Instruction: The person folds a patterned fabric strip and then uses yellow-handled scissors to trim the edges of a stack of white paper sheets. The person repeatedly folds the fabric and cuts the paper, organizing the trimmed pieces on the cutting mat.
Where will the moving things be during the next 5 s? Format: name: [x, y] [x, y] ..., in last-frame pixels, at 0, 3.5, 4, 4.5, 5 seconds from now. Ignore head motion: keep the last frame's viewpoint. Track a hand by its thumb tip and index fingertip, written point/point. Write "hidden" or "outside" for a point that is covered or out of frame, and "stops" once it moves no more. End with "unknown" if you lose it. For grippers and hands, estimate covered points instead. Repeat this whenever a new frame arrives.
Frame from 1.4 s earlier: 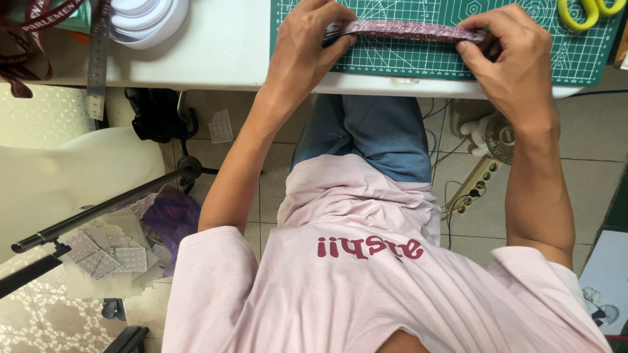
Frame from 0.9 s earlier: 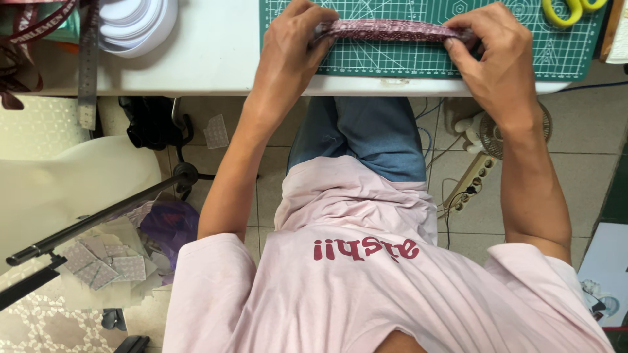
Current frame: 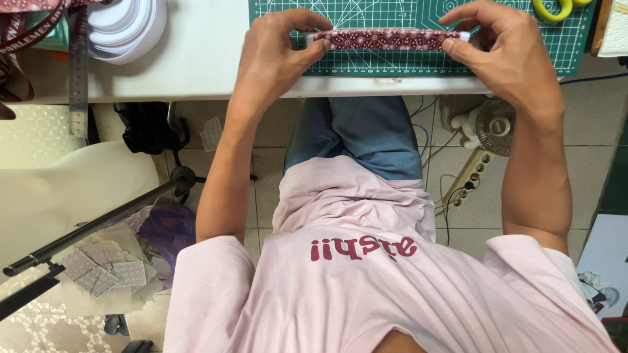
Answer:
folded maroon patterned fabric strip: [387, 40] [306, 49] stops
yellow-handled scissors: [559, 6] [559, 6] outside outside [544, 93]
white paper sheet with attached patterned strips: hidden outside outside outside [391, 3]
right hand: [446, 45]/[448, 25] outside outside outside [511, 140]/[506, 85]

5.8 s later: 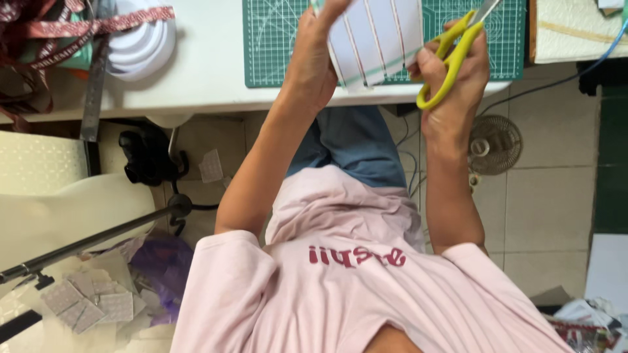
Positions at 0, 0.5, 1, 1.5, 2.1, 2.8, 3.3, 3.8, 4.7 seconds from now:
yellow-handled scissors: [471, 27] [475, 31] [457, 32] [452, 35] [466, 32] [462, 32] [449, 40] [390, 123] [389, 112]
white paper sheet with attached patterned strips: [375, 34] [362, 29] [364, 29] [364, 30] [357, 29] [366, 40] [353, 21] [310, 5] [329, 8]
left hand: [348, 4]/outside [374, 38]/[374, 29] [378, 38]/[377, 30] [378, 42]/[377, 32] [380, 42]/[374, 26] [400, 75]/[385, 37] [374, 50]/[365, 34] [339, 15]/[328, 1] [353, 28]/[348, 15]
right hand: [425, 53]/[448, 26] [427, 63]/[450, 30] [399, 64]/[438, 35] [402, 70]/[439, 36] [410, 57]/[446, 30] [402, 61]/[440, 30] [398, 73]/[423, 46] [407, 164]/[372, 136] [397, 147]/[370, 126]

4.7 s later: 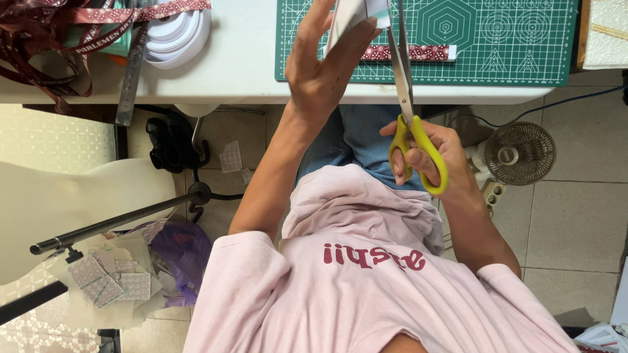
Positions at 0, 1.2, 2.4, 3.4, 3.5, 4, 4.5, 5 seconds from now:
yellow-handled scissors: [408, 118] [494, 21] [473, 30] [437, 122] [438, 119] [439, 120] [440, 121] [432, 106]
white paper sheet with attached patterned strips: [355, 15] [392, 21] [396, 39] [356, 24] [355, 24] [355, 27] [350, 32] [369, 33]
left hand: [377, 35]/[373, 22] [411, 85]/[405, 74] [398, 49]/[400, 36] [358, 1]/outside [357, 2]/outside [357, 4]/outside [357, 5]/outside [379, 22]/[380, 13]
right hand: [413, 153]/[386, 131] [449, 40]/outside [426, 55]/[458, 22] [454, 173]/[409, 132] [456, 168]/[409, 131] [462, 163]/[412, 135] [476, 162]/[416, 143] [435, 147]/[411, 122]

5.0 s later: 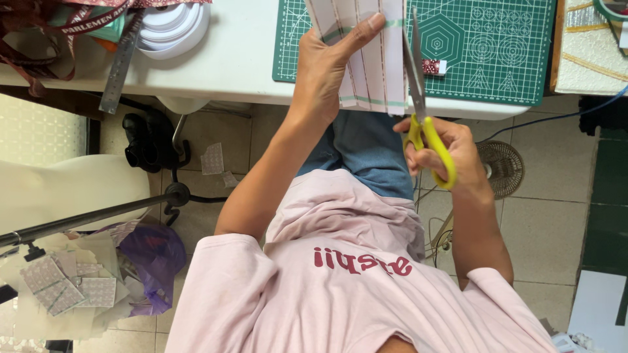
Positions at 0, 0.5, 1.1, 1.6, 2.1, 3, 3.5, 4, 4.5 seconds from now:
yellow-handled scissors: [421, 116] [455, 109] [502, 35] [496, 47] [483, 47] [484, 46] [474, 74] [430, 135] [426, 125]
white paper sheet with attached patterned strips: [365, 41] [365, 41] [402, 85] [394, 110] [394, 105] [397, 96] [377, 78] [363, 55] [381, 71]
left hand: [377, 31]/[376, 23] [377, 36]/[376, 26] [408, 108]/[407, 94] [403, 76]/[406, 68] [399, 66]/[414, 68] [412, 72]/[417, 75] [388, 39]/[398, 52] [367, 12]/[382, 20] [384, 34]/[394, 39]
right hand: [423, 155]/[400, 130] [442, 148]/[418, 119] [450, 71]/[475, 35] [435, 88]/[458, 49] [432, 91]/[445, 50] [427, 83]/[449, 49] [435, 105]/[439, 77] [456, 180]/[401, 150] [440, 168]/[398, 141]

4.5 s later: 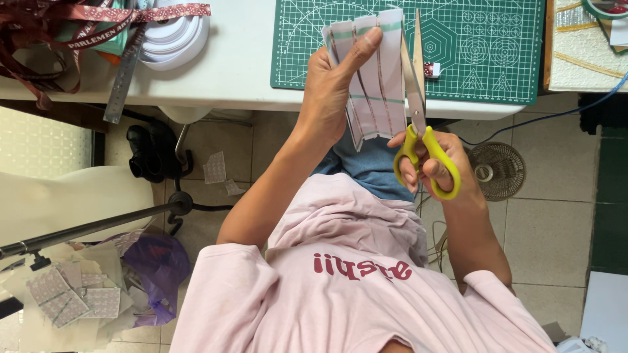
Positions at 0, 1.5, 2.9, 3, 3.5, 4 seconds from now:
yellow-handled scissors: [419, 127] [496, 54] hidden hidden hidden hidden
white paper sheet with attached patterned strips: [371, 76] [393, 50] [441, 44] [441, 40] [437, 41] [428, 45]
left hand: [371, 42]/[382, 45] outside/[407, 7] outside/[391, 1] [380, 4]/[393, 1] [401, 17]/[404, 12] [392, 10]/[401, 9]
right hand: [434, 168]/[393, 144] [433, 27]/[418, 27] outside/[538, 5] outside/[531, 10] [548, 1]/[525, 18] [470, 17]/[475, 4]

